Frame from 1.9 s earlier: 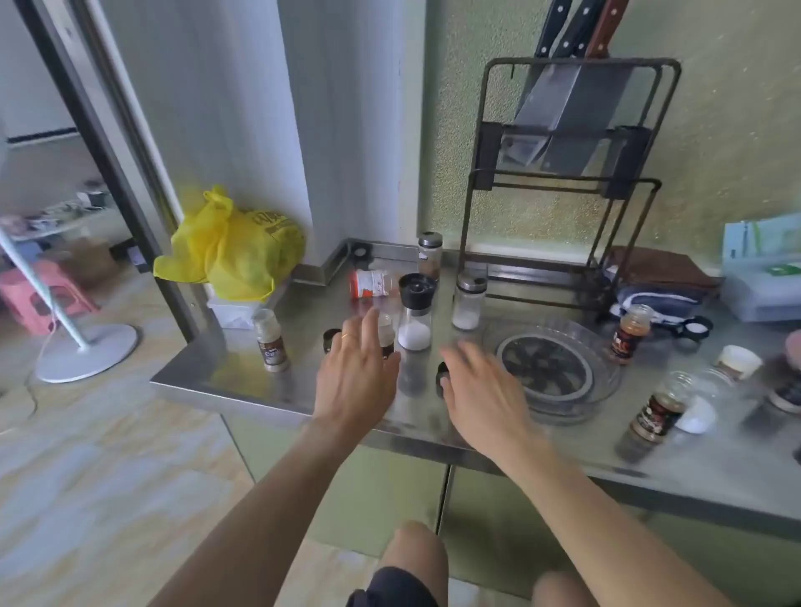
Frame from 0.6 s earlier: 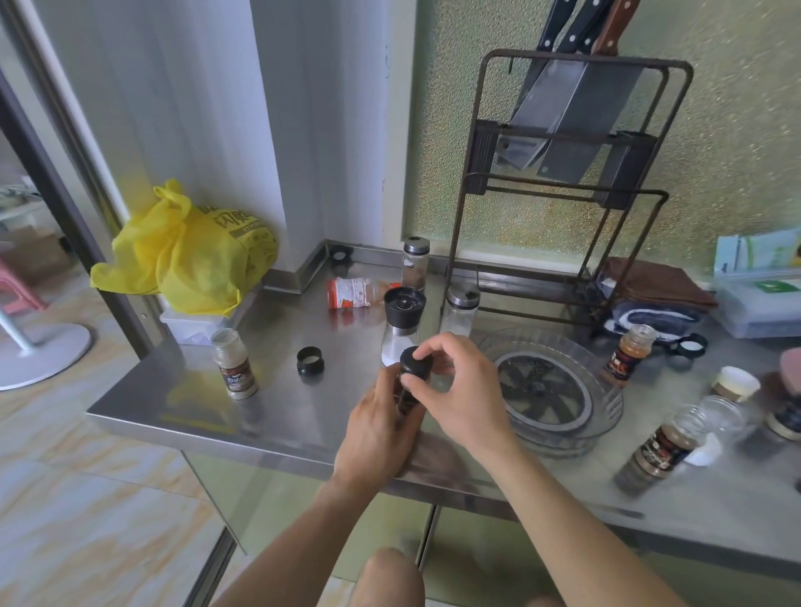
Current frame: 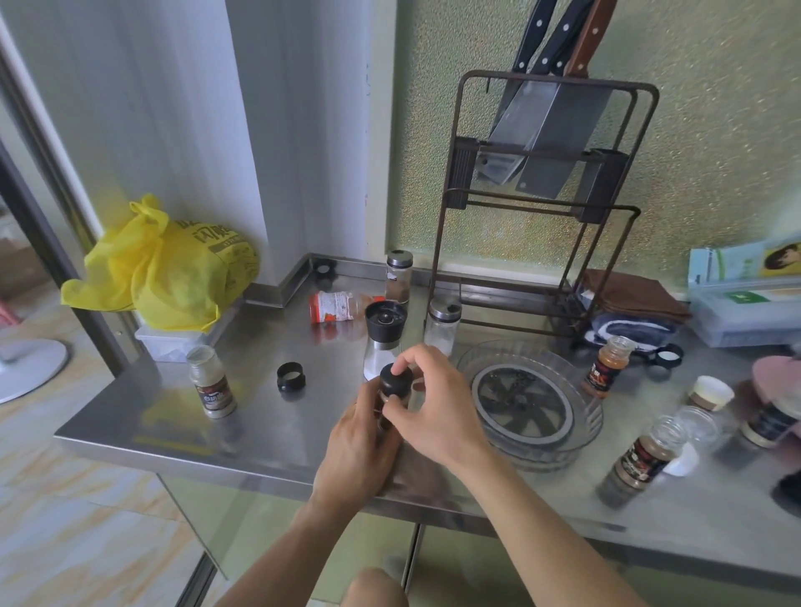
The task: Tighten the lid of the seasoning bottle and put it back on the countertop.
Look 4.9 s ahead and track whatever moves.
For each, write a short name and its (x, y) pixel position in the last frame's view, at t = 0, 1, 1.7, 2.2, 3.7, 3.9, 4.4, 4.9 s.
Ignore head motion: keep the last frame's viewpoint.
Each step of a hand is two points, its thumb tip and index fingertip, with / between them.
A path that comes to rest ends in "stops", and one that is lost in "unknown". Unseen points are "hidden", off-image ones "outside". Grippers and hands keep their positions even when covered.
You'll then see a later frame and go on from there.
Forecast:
seasoning bottle with pale powder: (212, 383) (212, 383) (212, 383) (212, 383) (332, 330) (435, 374) (531, 410) (529, 420)
black bottle cap: (290, 377) (290, 377) (290, 377) (290, 377) (384, 274) (463, 312) (578, 373) (574, 393)
left hand: (398, 417)/(395, 386) (397, 416)/(392, 385) (401, 416)/(396, 387) (405, 420)/(391, 388) (365, 357)/(338, 328) (464, 393)/(429, 356) (543, 427)/(540, 389) (538, 436)/(545, 396)
right hand: (391, 400)/(397, 375) (381, 392)/(401, 364) (390, 392)/(398, 361) (380, 386)/(400, 364) (367, 292)/(382, 257) (454, 337)/(477, 311) (557, 387)/(556, 345) (560, 417)/(548, 377)

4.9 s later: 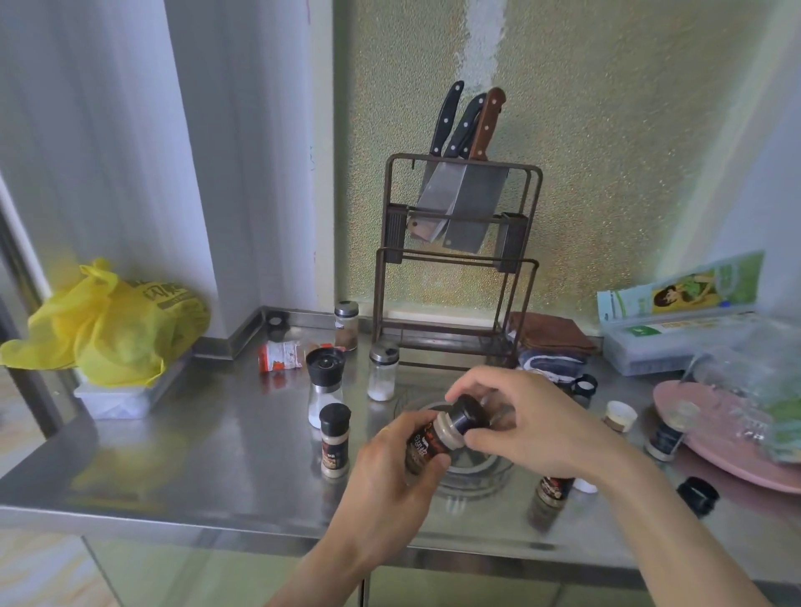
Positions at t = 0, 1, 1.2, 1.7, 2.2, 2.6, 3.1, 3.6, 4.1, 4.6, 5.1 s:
seasoning bottle with pale powder: (432, 441) (437, 449) (434, 452) (427, 452) (320, 395) (251, 427) (258, 440) (271, 441) stops
black bottle cap: (468, 414) (472, 426) (469, 426) (459, 424) (337, 357) (263, 399) (267, 411) stops
black bottle cap: (277, 322) (277, 322) (277, 322) (277, 322) (277, 322) (277, 322) (277, 322) (280, 310) (284, 296) (289, 280) (471, 305)
left hand: (443, 455)/(447, 420) (452, 464)/(458, 428) (451, 466)/(455, 431) (444, 463)/(443, 432) (338, 407)/(324, 382) (266, 432)/(253, 418) (263, 447)/(253, 430) (266, 308)/(269, 297) (276, 316)/(278, 318) (274, 276)/(285, 271) (464, 310)/(447, 307)
right hand: (458, 436)/(447, 402) (456, 448)/(449, 400) (454, 449)/(450, 403) (448, 450)/(441, 399) (318, 377)/(328, 339) (250, 408)/(248, 377) (264, 425)/(253, 394) (284, 300)/(283, 280) (315, 304)/(312, 283) (342, 293)/(337, 271) (471, 331)/(461, 292)

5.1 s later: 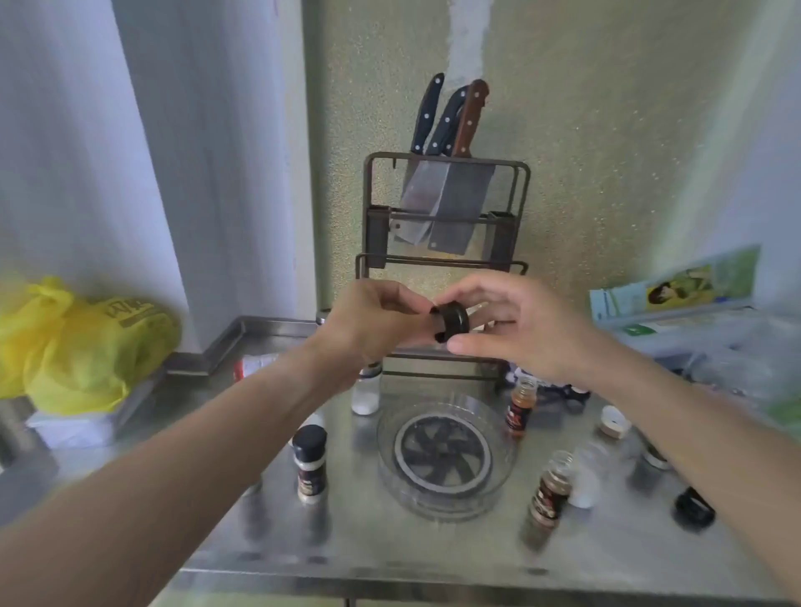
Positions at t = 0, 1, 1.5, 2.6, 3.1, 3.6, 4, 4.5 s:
seasoning bottle with brown spice: (552, 491) (567, 481) (528, 488) (444, 499) (435, 502) (363, 479) (362, 487) (362, 487)
black bottle cap: (451, 320) (588, 457) (564, 470) (477, 467) (462, 478) (372, 445) (362, 451) (362, 451)
left hand: (444, 325)/(426, 322) (588, 502)/(575, 470) (560, 506)/(551, 463) (492, 521)/(480, 484) (474, 523)/(453, 486) (380, 487)/(366, 457) (368, 499)/(339, 467) (568, 523)/(548, 471)
right hand: (451, 350)/(440, 306) (597, 480)/(568, 435) (556, 486)/(544, 454) (460, 493)/(482, 457) (440, 503)/(447, 455) (359, 461)/(365, 418) (356, 473)/(361, 417) (607, 505)/(615, 463)

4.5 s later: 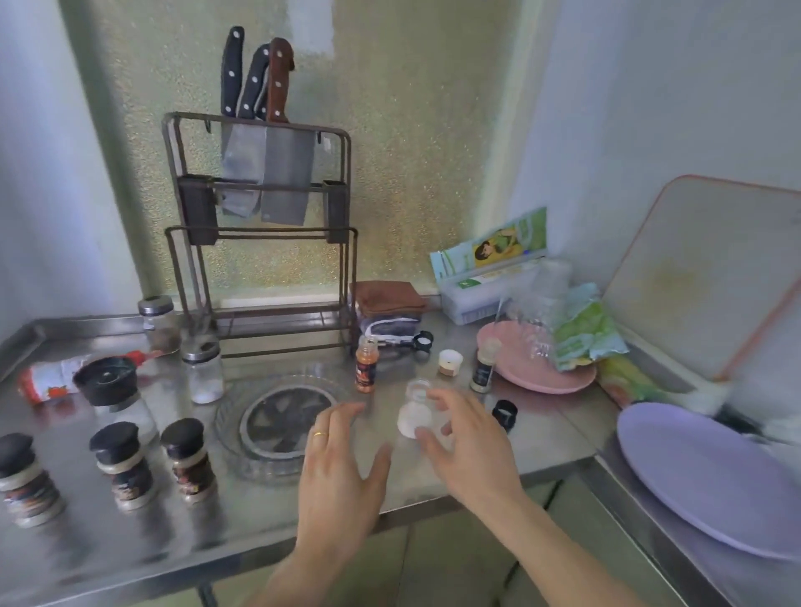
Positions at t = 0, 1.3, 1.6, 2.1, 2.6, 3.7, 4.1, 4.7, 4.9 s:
seasoning bottle with orange spice: (365, 364) (375, 357) (357, 399) (311, 454) (308, 456) (306, 460) (310, 458) (325, 461) (340, 444)
black bottle cap: (503, 413) (439, 346) (384, 371) (342, 430) (339, 431) (334, 438) (340, 435) (353, 437) (354, 422)
left hand: (388, 450)/(367, 409) (388, 373)/(385, 360) (370, 420)/(355, 379) (329, 465)/(327, 425) (319, 459)/(333, 435) (318, 462)/(329, 431) (321, 464)/(330, 430) (340, 468)/(346, 435) (352, 457)/(343, 431)
right hand: (418, 427)/(424, 391) (430, 361)/(441, 340) (392, 395)/(384, 354) (326, 456)/(320, 407) (322, 461)/(320, 424) (318, 447)/(334, 426) (322, 441)/(338, 428) (340, 463)/(331, 416) (347, 446)/(335, 411)

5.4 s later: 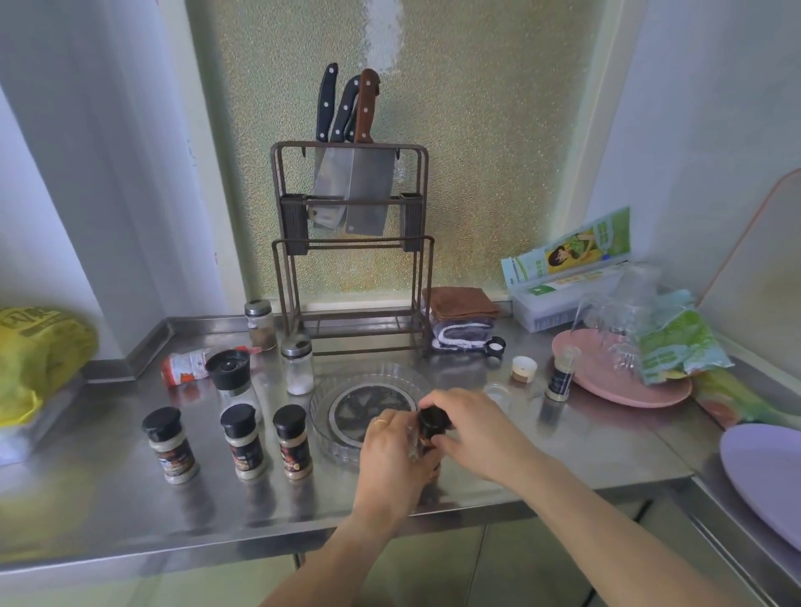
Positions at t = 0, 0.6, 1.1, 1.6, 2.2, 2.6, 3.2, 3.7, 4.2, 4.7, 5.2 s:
clear bottle of white salt: (496, 397) (500, 390) (503, 388) (507, 411) (508, 422) (510, 420) (515, 423) (513, 423) (508, 424) (507, 424) (487, 420)
beige bottle cap: (523, 369) (523, 369) (516, 367) (508, 365) (528, 400) (536, 395) (545, 406) (542, 407) (534, 401) (524, 396) (492, 391)
left hand: (437, 450)/(422, 432) (526, 412)/(507, 358) (520, 420)/(486, 386) (525, 433)/(490, 401) (522, 438)/(503, 401) (523, 437)/(505, 401) (532, 431)/(517, 415) (528, 428)/(516, 412) (530, 428)/(507, 407) (525, 430)/(504, 404) (500, 429)/(479, 400)
right hand: (434, 441)/(418, 407) (530, 375)/(514, 358) (523, 381)/(511, 360) (493, 379)/(501, 360) (529, 414)/(505, 378) (533, 419)/(520, 391) (561, 429)/(537, 400) (537, 407)/(530, 393) (531, 412)/(520, 382) (522, 406)/(520, 384) (487, 407)/(485, 380)

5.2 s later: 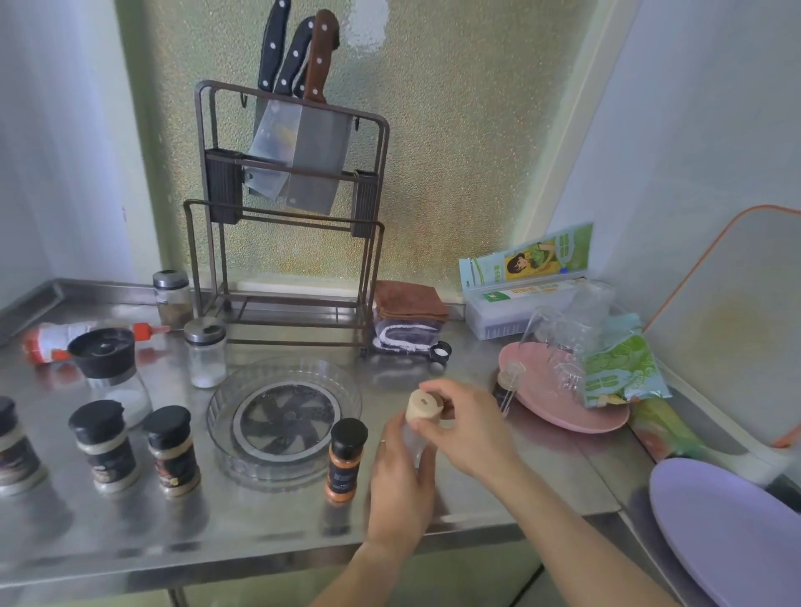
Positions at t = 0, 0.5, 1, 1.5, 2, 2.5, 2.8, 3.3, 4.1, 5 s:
seasoning bottle with black label: (506, 389) (506, 389) (502, 392) (476, 405) (473, 402) (519, 436) (463, 464) (236, 445) (237, 434) (275, 363)
black bottle cap: (439, 352) (439, 352) (439, 352) (439, 352) (454, 346) (534, 392) (499, 412) (269, 384) (289, 396) (298, 306)
left hand: (428, 449)/(410, 414) (496, 472)/(474, 419) (520, 450)/(484, 397) (495, 418)/(469, 390) (488, 412)/(469, 394) (531, 448)/(512, 405) (477, 485)/(474, 423) (251, 475)/(251, 407) (247, 458)/(251, 397) (259, 357)/(295, 372)
right hand: (416, 425)/(418, 393) (494, 391)/(505, 373) (498, 389)/(505, 357) (451, 334)/(450, 336) (448, 350)/(446, 345) (553, 411)/(511, 379) (472, 413)/(460, 381) (240, 410)/(239, 366) (219, 382)/(268, 363) (292, 305)/(282, 307)

